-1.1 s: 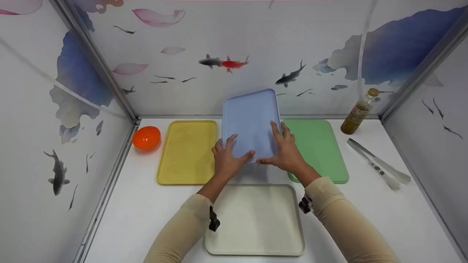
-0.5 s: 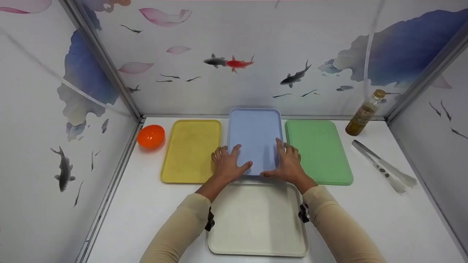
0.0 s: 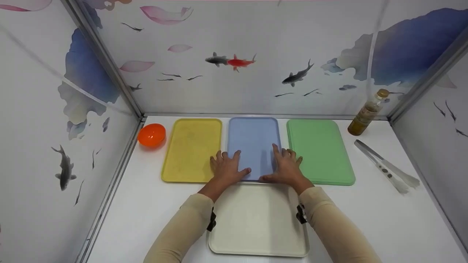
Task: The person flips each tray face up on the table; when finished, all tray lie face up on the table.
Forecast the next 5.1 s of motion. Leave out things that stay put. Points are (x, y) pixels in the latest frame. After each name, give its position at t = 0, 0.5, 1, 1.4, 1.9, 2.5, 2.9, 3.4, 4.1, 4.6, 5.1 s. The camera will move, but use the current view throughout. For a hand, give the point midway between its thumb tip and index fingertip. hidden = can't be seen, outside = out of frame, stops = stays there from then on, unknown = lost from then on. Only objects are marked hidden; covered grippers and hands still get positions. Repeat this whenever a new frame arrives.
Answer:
green tray: (320, 151) (320, 151) (320, 151) (320, 151) (320, 151) (320, 151) (320, 150) (319, 145) (319, 137) (319, 130) (318, 126)
left hand: (249, 160) (253, 166) (254, 166) (254, 166) (264, 159) (308, 162) (311, 165) (312, 160) (318, 152) (323, 147) (330, 144)
right hand: (270, 162) (265, 166) (265, 168) (266, 169) (287, 159) (331, 164) (336, 164) (338, 162) (337, 157) (333, 153) (328, 153)

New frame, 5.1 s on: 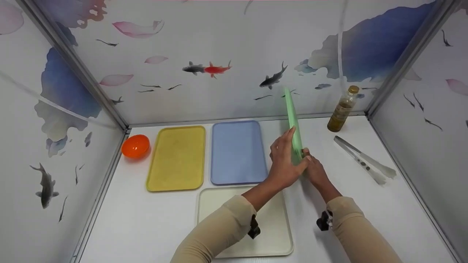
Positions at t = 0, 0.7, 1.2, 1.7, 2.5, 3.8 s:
left hand: (304, 142) (310, 141) (306, 136) (301, 149) (304, 151) (295, 155)
right hand: (307, 151) (306, 142) (309, 121) (310, 123) (325, 120) (312, 146)

